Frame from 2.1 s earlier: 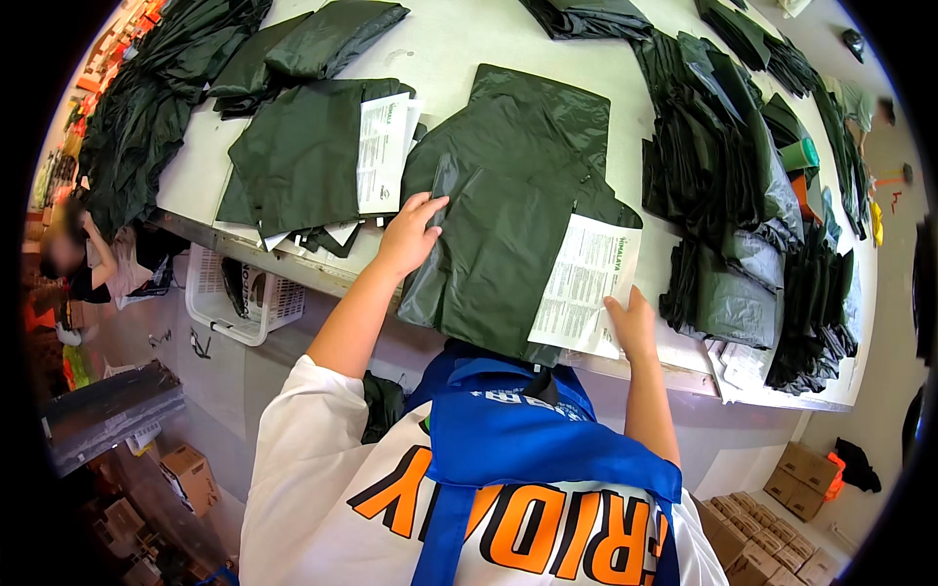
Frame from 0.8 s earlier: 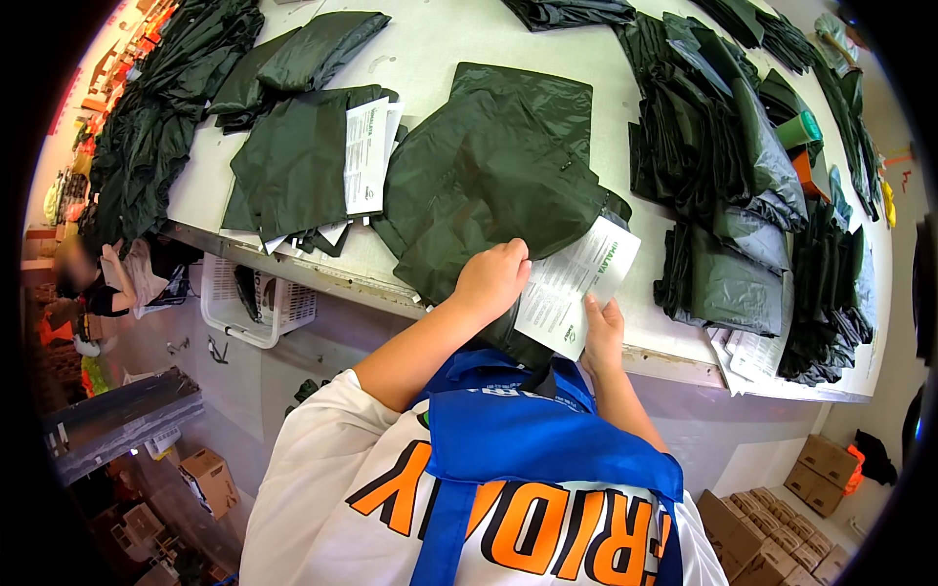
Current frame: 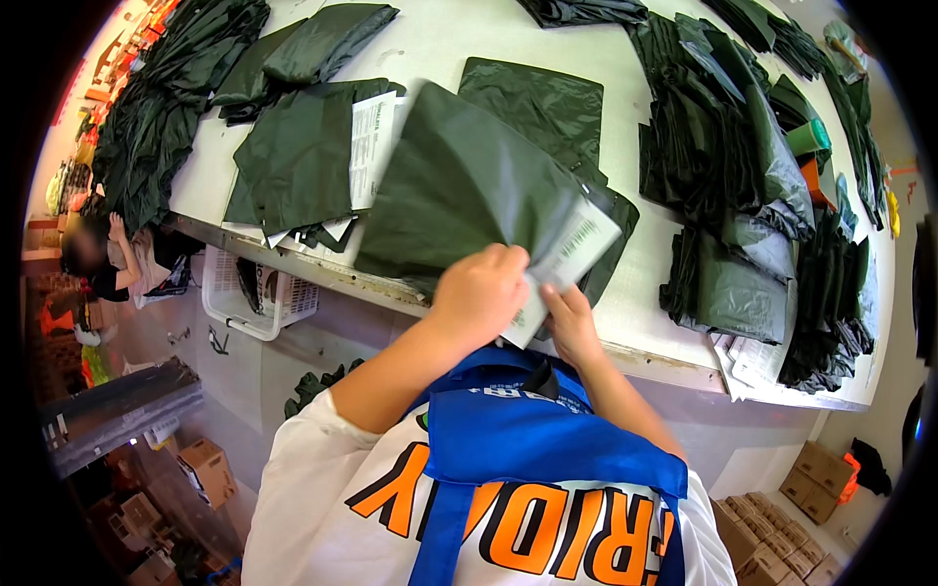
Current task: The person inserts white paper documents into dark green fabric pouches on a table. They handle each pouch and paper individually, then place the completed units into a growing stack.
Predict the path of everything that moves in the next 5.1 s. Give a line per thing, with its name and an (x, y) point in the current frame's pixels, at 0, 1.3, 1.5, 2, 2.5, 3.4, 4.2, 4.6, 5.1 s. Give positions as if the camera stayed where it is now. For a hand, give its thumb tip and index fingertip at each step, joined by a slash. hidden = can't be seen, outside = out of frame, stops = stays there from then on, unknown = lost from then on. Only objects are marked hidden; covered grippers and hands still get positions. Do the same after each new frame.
dark green fabric pouch: (462, 190) (312, 150) stops
white printed paper sheet: (564, 264) (377, 152) stops
dark green fabric pouch: hidden (544, 210) (547, 212) (543, 196) (507, 113) (456, 177) (500, 203) (489, 237) (525, 239)
white printed paper sheet: hidden (758, 355) (764, 348) (771, 359) (829, 410) (603, 263) (583, 255) (598, 250) (625, 259)
left hand: (510, 272)/(511, 264) (520, 258)/(537, 220) (571, 289)/(592, 253) (539, 257)/(549, 233) (441, 195)/(467, 180) (481, 241)/(490, 232) (486, 209)/(481, 190) (454, 205)/(443, 190) (492, 201)/(491, 184)
right hand: (543, 282)/(530, 275) (755, 387)/(749, 392) (759, 377)/(749, 384) (768, 387)/(767, 395) (822, 470)/(820, 469) (706, 271)/(701, 277) (605, 278)/(598, 269) (557, 260)/(582, 215) (496, 266)/(511, 214)

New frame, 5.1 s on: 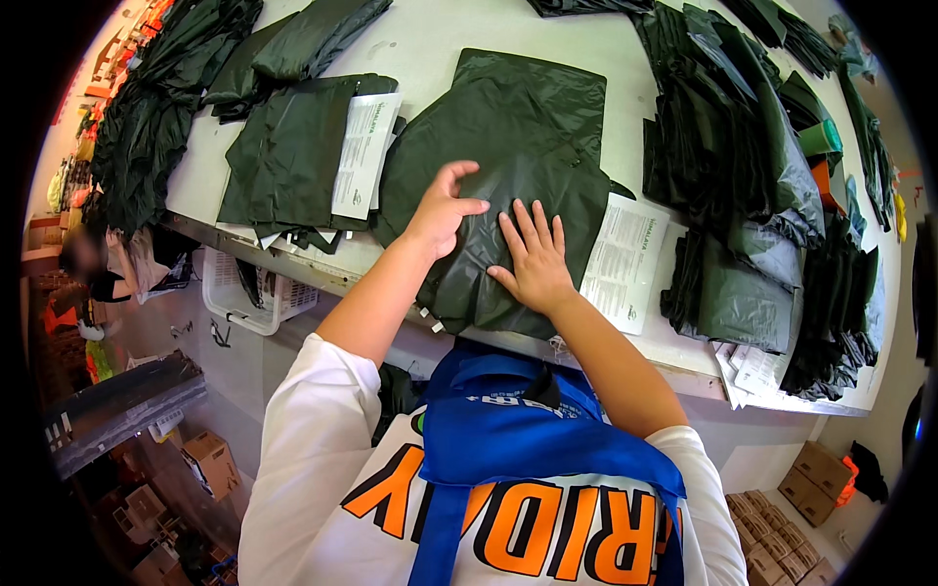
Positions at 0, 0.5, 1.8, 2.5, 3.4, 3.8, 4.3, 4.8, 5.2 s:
dark green fabric pouch: (520, 242) (518, 243) (453, 238) (481, 216) (503, 195) (490, 217) (471, 225) (451, 221) (312, 97)
white printed paper sheet: (624, 264) (615, 257) (552, 263) (577, 236) (573, 256) (576, 243) (574, 235) (552, 247) (416, 152)
white printed paper sheet: hidden hidden (603, 235) (625, 260) (632, 261) (536, 301) (599, 257) (653, 288) (684, 261)
left hand: (485, 202)/(485, 184) (454, 237)/(462, 180) (510, 244)/(530, 230) (539, 286)/(568, 283) (509, 293)/(506, 280) (524, 318)/(531, 317) (536, 302)/(561, 260) (489, 286)/(508, 256) (327, 218)/(331, 168)
right hand: (490, 269)/(505, 215) (607, 259)/(646, 238) (586, 247)/(580, 245) (658, 236)/(658, 241) (600, 271)/(581, 257) (571, 268)/(557, 254) (558, 272)/(555, 264) (703, 314)/(702, 315) (745, 324)/(739, 314)

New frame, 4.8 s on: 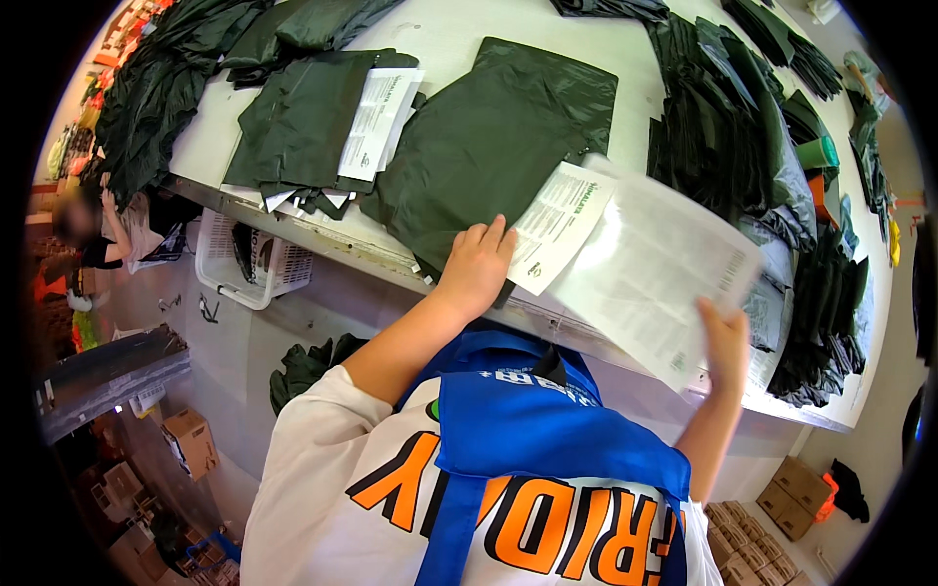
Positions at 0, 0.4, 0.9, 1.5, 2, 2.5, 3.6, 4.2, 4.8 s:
dark green fabric pouch: (466, 190) (367, 42) (330, 100) (330, 100) (330, 100) (330, 100) hidden hidden hidden
white printed paper sheet: (558, 227) (451, 110) (402, 120) (402, 120) (402, 120) (402, 120) hidden hidden hidden
white printed paper sheet: (652, 275) (683, 252) (603, 284) (596, 289) (627, 284) (610, 254) (577, 196) (444, 115) (444, 115)
dark green fabric pouch: hidden (516, 173) (516, 173) (491, 160) (498, 165) (486, 158) (443, 117) (370, 90) (370, 90)
dark green fabric pouch: hidden hidden hidden hidden hidden hidden hidden (487, 158) (505, 176)
white printed paper sheet: hidden hidden hidden hidden hidden hidden hidden (757, 360) (754, 378)
left hand: (497, 258)/(518, 230) (359, 159)/(376, 108) (465, 213)/(470, 177) (493, 193)/(487, 191) (503, 214)/(502, 193) (504, 208)/(510, 195) (523, 226)/(536, 217) (477, 204)/(480, 186) (517, 230)/(529, 214)
right hand: (700, 301)/(698, 304) (740, 313)/(734, 305) (675, 313)/(669, 302) (667, 310)/(659, 300) (692, 312)/(686, 304) (669, 296)/(664, 284) (574, 204)/(558, 188) (734, 376)/(731, 385) (753, 401)/(750, 404)

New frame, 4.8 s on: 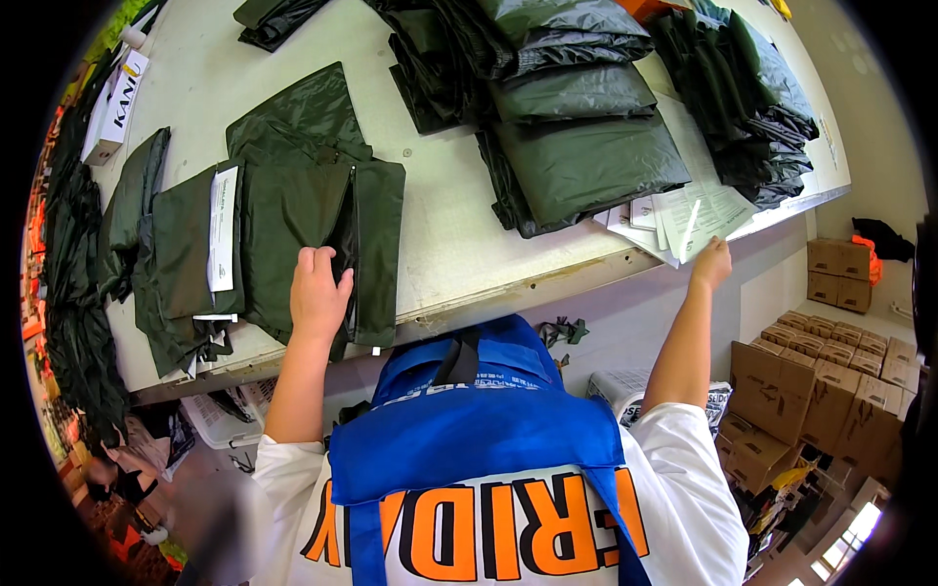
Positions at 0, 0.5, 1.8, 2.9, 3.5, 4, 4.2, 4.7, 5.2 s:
dark green fabric pouch: (298, 234) (299, 236) (301, 271) (186, 245) (147, 267) stops
white printed paper sheet: (701, 212) (749, 260) (387, 228) (258, 225) (201, 247) stops
dark green fabric pouch: hidden hidden hidden hidden (302, 239) (274, 239) (286, 255) (294, 276) (305, 287)
white printed paper sheet: hidden hidden (434, 262) (540, 226) (503, 231) (427, 232) (405, 255) (417, 235) (427, 273)
left hand: (333, 270)/(331, 251) (335, 281)/(344, 257) (385, 284)/(427, 260) (256, 341)/(289, 317) (284, 284)/(282, 266) (317, 260)/(314, 258) (349, 267)/(348, 260) (359, 293)/(383, 276) (364, 300)/(410, 274)
right hand: (715, 235)/(717, 238) (770, 318)/(767, 309) (419, 243)/(414, 240) (690, 209)/(668, 207) (620, 217)/(602, 212) (476, 204)/(469, 215) (407, 241)/(402, 243) (477, 185)/(492, 200) (424, 237)/(437, 243)

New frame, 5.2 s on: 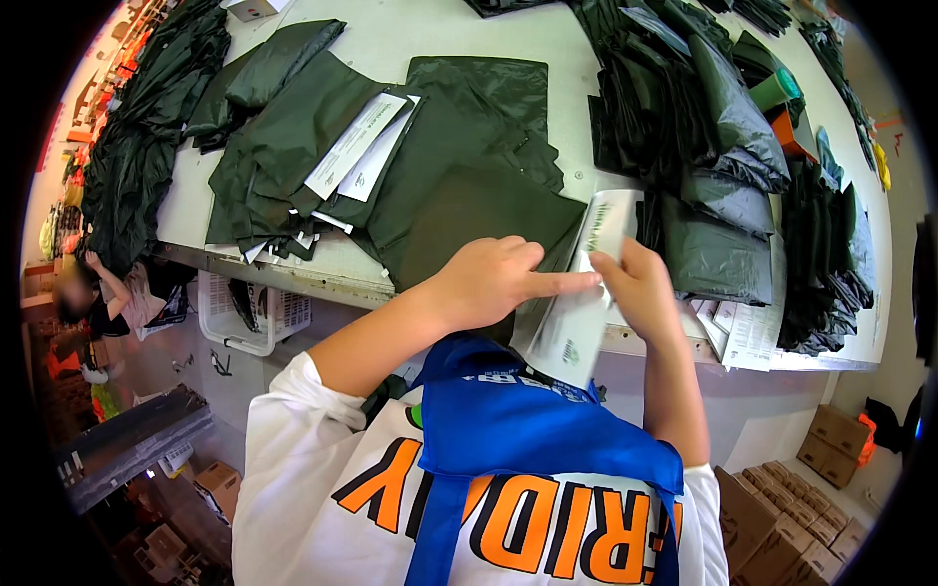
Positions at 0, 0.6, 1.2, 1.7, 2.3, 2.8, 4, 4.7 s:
dark green fabric pouch: (476, 242) (476, 270) (271, 129) (271, 129) (271, 129) hidden hidden hidden
white printed paper sheet: (579, 286) (400, 155) (314, 147) (314, 147) (314, 147) hidden hidden hidden
white printed paper sheet: (657, 233) (688, 250) (590, 263) (563, 291) (574, 268) (405, 183) (347, 154) (347, 154)
dark green fabric pouch: hidden hidden (447, 191) (453, 178) (475, 192) (332, 98) (293, 127) (293, 127)
dark green fabric pouch: hidden hidden hidden hidden hidden hidden (435, 154) (454, 161)
white printed paper sheet: hidden hidden hidden hidden hidden hidden (760, 345) (655, 279)
left hand: (520, 281)/(581, 280) (326, 179)/(349, 163) (376, 202)/(388, 179) (434, 210)/(428, 194) (508, 239)/(503, 233) (339, 145)/(335, 138) (426, 203)/(434, 184) (433, 197)/(449, 173)
right hand: (600, 257)/(601, 266) (825, 287)/(805, 263) (667, 284)/(659, 276) (652, 294)/(641, 284) (617, 265)/(607, 257) (494, 224)/(498, 197) (767, 378)/(767, 379) (760, 372)/(758, 369)

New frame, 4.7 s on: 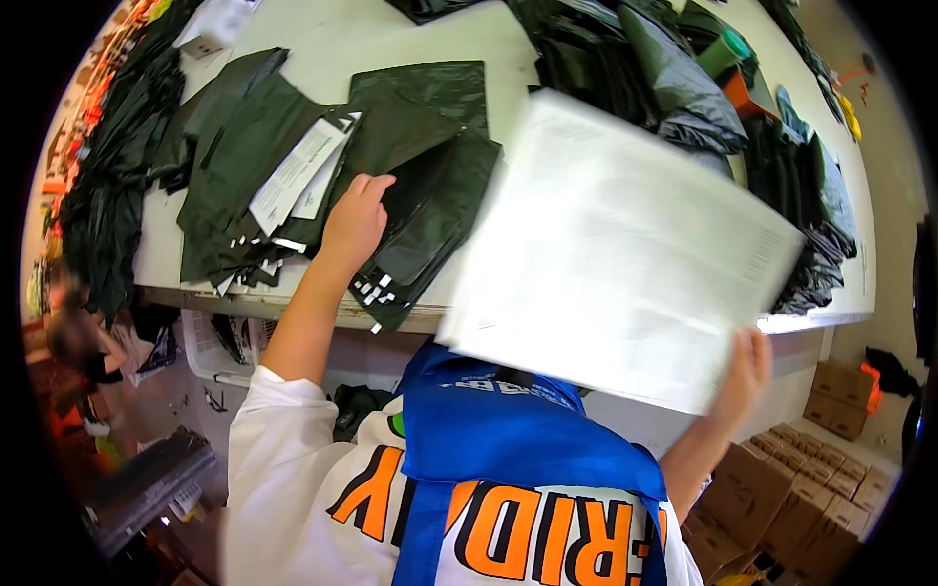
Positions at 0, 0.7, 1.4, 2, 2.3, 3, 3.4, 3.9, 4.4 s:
dark green fabric pouch: (396, 168) (407, 181) (403, 196) (270, 99) (258, 144) (247, 152) stops
white printed paper sheet: (616, 256) (475, 223) (497, 226) (328, 177) (307, 139) (295, 129) stops
white printed paper sheet: hidden (507, 199) (571, 246) (648, 207) (595, 238) (523, 276) (522, 240) (497, 246) (467, 253)
dark green fabric pouch: hidden hidden hidden hidden (394, 191) (392, 163) (394, 180) (373, 211) (362, 218)
left hand: (380, 206)/(392, 180) (439, 232)/(456, 212) (431, 247)/(463, 231) (158, 166)/(184, 98) (280, 184)/(289, 153) (389, 216)/(385, 216) (423, 236)/(419, 234) (437, 266)/(439, 260) (424, 287)/(428, 276)
right hand: (741, 338)/(739, 335) (487, 225)/(486, 224) (623, 234)/(617, 243) (760, 283)/(740, 268) (705, 274)/(687, 269) (625, 247)/(608, 251) (591, 229)/(577, 233) (520, 248)/(513, 233) (487, 252)/(480, 240)

